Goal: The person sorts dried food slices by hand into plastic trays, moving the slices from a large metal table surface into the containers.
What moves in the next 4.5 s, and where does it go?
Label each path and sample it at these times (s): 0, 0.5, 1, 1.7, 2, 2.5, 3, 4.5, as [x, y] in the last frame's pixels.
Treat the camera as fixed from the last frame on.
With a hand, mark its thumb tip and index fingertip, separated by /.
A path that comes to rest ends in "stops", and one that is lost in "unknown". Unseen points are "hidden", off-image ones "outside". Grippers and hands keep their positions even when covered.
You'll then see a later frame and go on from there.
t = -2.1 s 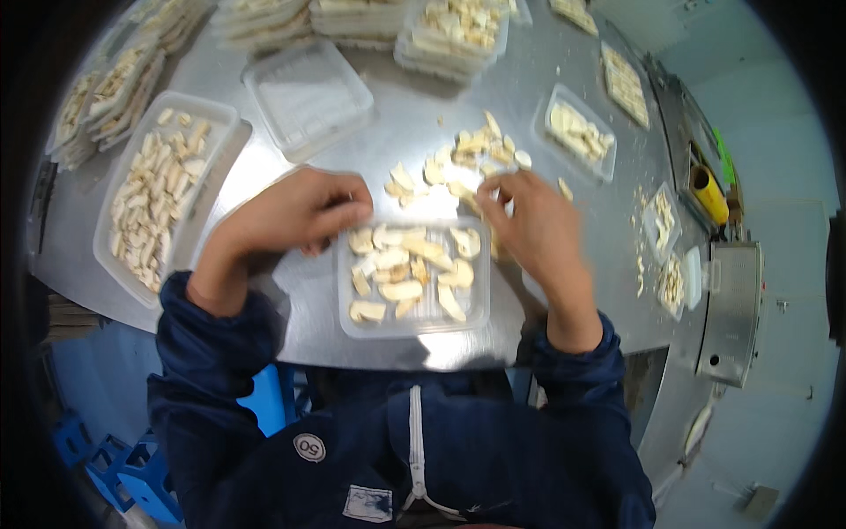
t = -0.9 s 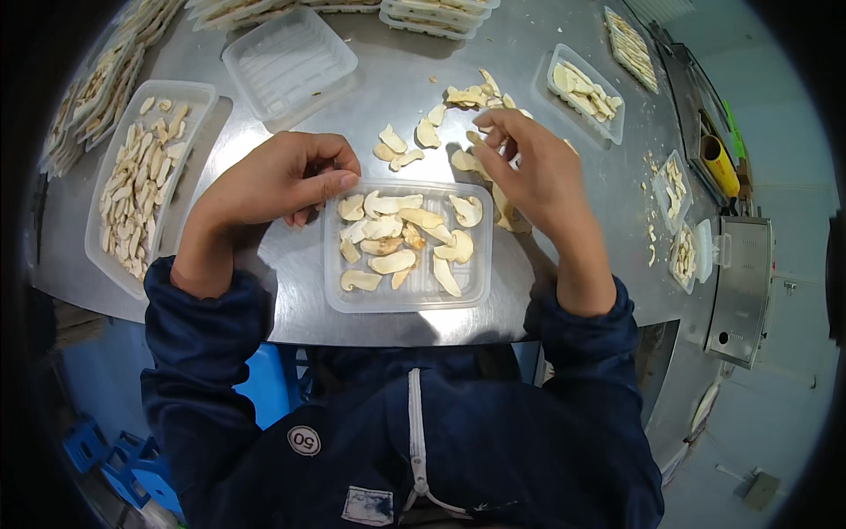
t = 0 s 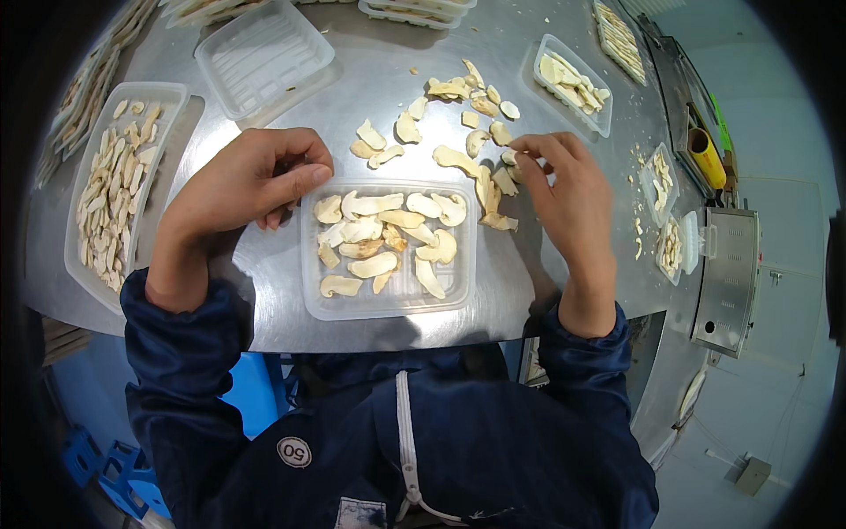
short pale mushroom slice: [476, 142] [500, 142] [452, 271] [453, 275] stops
small mushroom cap slice: hidden hidden hidden hidden [502, 181] [502, 181] [510, 181] [541, 201]
left hand: [329, 172]/[324, 180] [318, 147]/[313, 163] [339, 191]/[336, 186] [360, 217]/[355, 201] [330, 147]/[315, 158] [277, 107]/[267, 138] [298, 119]/[284, 145] [306, 104]/[284, 138]
right hand: [520, 160]/[516, 148] [505, 147]/[507, 130] [472, 273]/[464, 252] [467, 274]/[475, 265] [519, 226]/[521, 215] [520, 184]/[528, 178] [511, 188]/[517, 166] [541, 200]/[546, 187]

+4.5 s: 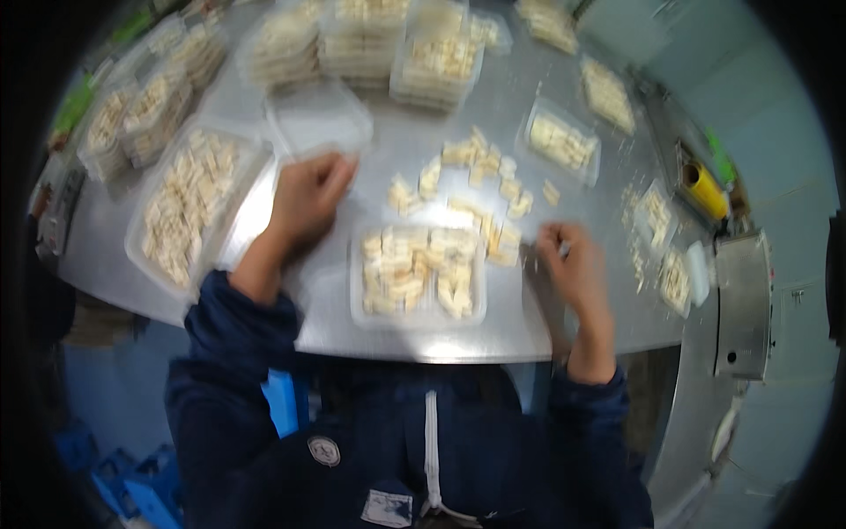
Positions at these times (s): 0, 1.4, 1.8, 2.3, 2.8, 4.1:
small mushroom cap slice: [542, 242] [425, 308] stops
long broad cream slice: [467, 208] [468, 205] [454, 234] [392, 305] [390, 313] [390, 313]
narrow white mushroom slice: hidden hidden hidden hidden [440, 154] [483, 164]
right hand: [541, 241]/[546, 231] [481, 209]/[488, 198] [471, 235]/[474, 227] [420, 300]/[419, 294] [444, 261]/[442, 250] [495, 169]/[494, 155]

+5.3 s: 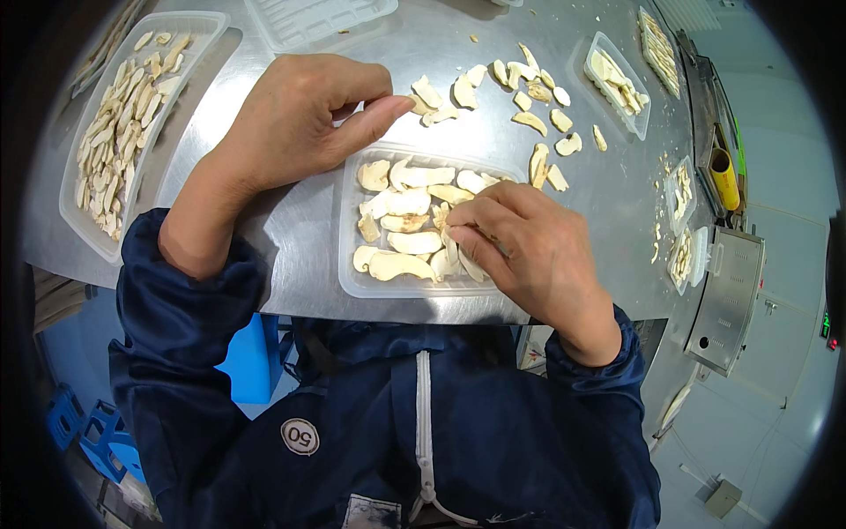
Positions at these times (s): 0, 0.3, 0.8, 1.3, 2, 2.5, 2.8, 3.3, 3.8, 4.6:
small tan oblong slice: [500, 73] [500, 73] [500, 73] [504, 82] [365, 245] [361, 233] [361, 233] [361, 233] hidden hidden
long tan slice: [538, 164] [538, 164] [538, 164] [538, 164] [538, 164] [538, 164] [531, 157] [401, 213] [364, 203] [364, 203]
orange-brown slice: hidden hidden hidden hidden hidden [533, 175] [537, 164] [405, 215] [398, 225] [386, 241]
left hand: [396, 108]/[369, 110] [395, 107]/[367, 112] [385, 83]/[359, 94] [386, 58]/[344, 75] [394, 64]/[351, 80] [358, 59]/[335, 72] [369, 57]/[345, 68] [372, 63]/[337, 84] [375, 67]/[345, 81] [367, 63]/[343, 76]
right hand: [461, 232]/[464, 218] [461, 250]/[458, 232] [515, 134]/[516, 123] [511, 84]/[514, 71] [407, 244]/[384, 236] [552, 178]/[562, 171] [533, 162]/[548, 158] [445, 204]/[418, 187] [434, 218]/[403, 193] [471, 101]/[465, 87]

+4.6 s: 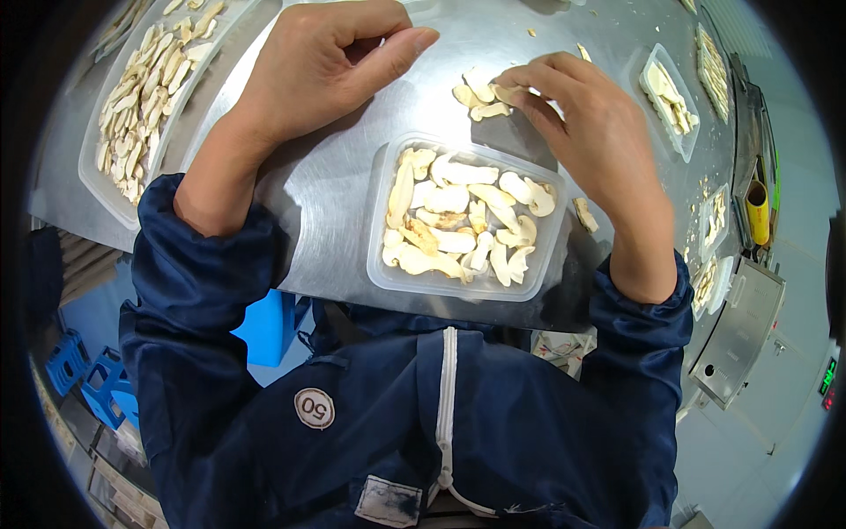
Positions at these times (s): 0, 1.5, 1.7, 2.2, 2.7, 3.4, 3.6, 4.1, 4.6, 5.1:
stubby cream mushroom slice: [508, 93] [487, 228] [500, 229] stops
small squarish slice: [599, 191] [599, 191] [599, 191] [592, 223] [539, 226] stops
ragged yellowish slice: [586, 214] [586, 214] [586, 214] [586, 214] [586, 214] [586, 214] [589, 215] [510, 274] [502, 273] [502, 273]
left hand: [418, 46]/[390, 56] [429, 66]/[398, 66] [417, 63]/[387, 67] [385, 54]/[373, 52] [405, 136]/[407, 107] [283, 227]/[297, 197] [288, 228]/[299, 204] [461, 331]/[447, 266] [465, 327]/[452, 250] [372, 276]/[353, 212]
right hand: [523, 97]/[518, 82] [506, 228]/[506, 209] [619, 194]/[619, 178] [597, 233]/[604, 222] [582, 205]/[578, 190] [601, 215]/[608, 200] [586, 221]/[595, 209] [525, 266]/[525, 246] [574, 224]/[574, 211] [614, 169]/[617, 163]

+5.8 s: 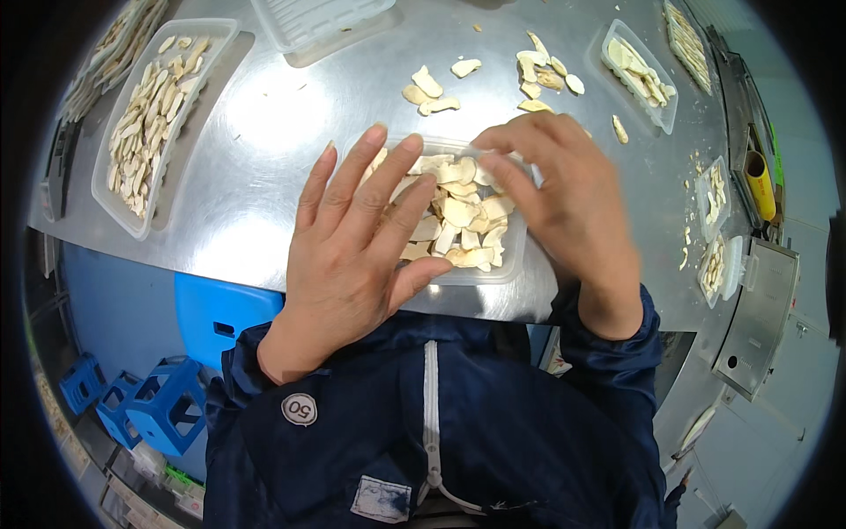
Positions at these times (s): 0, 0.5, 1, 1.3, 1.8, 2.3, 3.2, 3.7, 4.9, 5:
small notched mushroom slice: [478, 161] [456, 171] [456, 171] hidden hidden hidden hidden hidden hidden hidden
cream oval slice: hidden hidden [556, 108] [578, 133] stops
wide whitish slice: [549, 79] [549, 79] [565, 99] [442, 168] [370, 168] [375, 167] stops
small pale flat slice: hidden hidden hidden hidden hidden [523, 65] [544, 86] [566, 161] [393, 213] [397, 211]
left hand: [448, 263]/[429, 183] [409, 233]/[383, 159] [288, 203]/[287, 170] [312, 221]/[308, 182] [376, 268]/[369, 196] [371, 267]/[361, 203] [370, 55]/[393, 35] [378, 58]/[402, 41] [423, 124]/[458, 114] [418, 118]/[455, 107]
right hand: [490, 162]/[488, 145] [570, 112]/[563, 101] [552, 110]/[562, 98] [474, 163]/[458, 144] [410, 170]/[387, 149] [413, 155]/[399, 136] [551, 94]/[549, 87] [577, 167]/[577, 158] [433, 215]/[426, 199] [458, 190]/[454, 179]

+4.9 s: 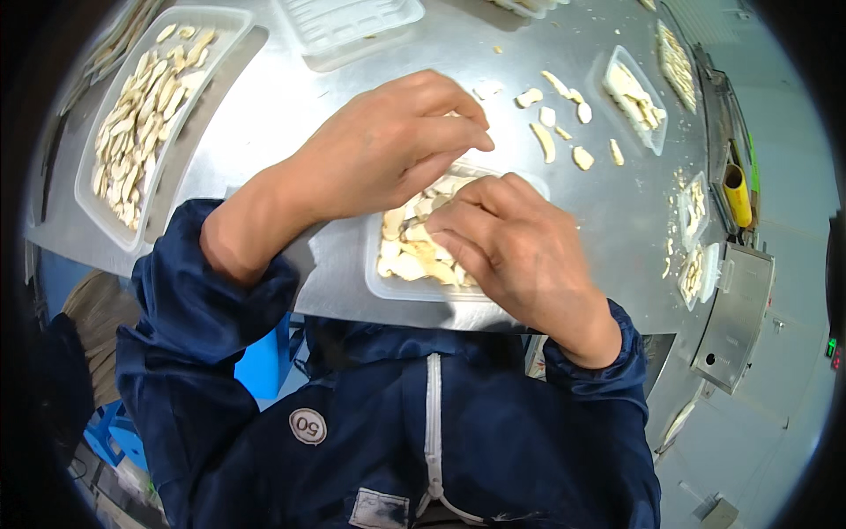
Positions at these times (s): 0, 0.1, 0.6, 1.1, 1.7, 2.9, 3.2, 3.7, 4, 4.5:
cream oval slice: [583, 157] [583, 157] [583, 157] [583, 157] [583, 157] [583, 157] [583, 157] [583, 157] [578, 156] [528, 215]
curved yellowish slice: [543, 140] [543, 140] [537, 142] [415, 252] [402, 260] stops
short cream stem slice: [449, 102] [449, 102] [449, 102] [449, 101] [449, 100] [443, 259] [442, 261] [448, 249] stops
left hand: [445, 145]/[482, 138] [440, 138]/[481, 131] [426, 89]/[464, 82] [430, 90]/[467, 80] [413, 62]/[447, 51] [437, 135]/[457, 124] [436, 136]/[456, 124] [433, 132]/[456, 124] [427, 118]/[452, 112] [435, 168]/[456, 155]
right hand: [453, 235]/[447, 220] [477, 212]/[474, 201] [542, 151]/[552, 142] [433, 249]/[419, 231] [460, 104]/[476, 100] [467, 263]/[475, 252] [464, 262]/[480, 254] [479, 247]/[489, 236] [583, 160]/[590, 149] [544, 213]/[546, 199]

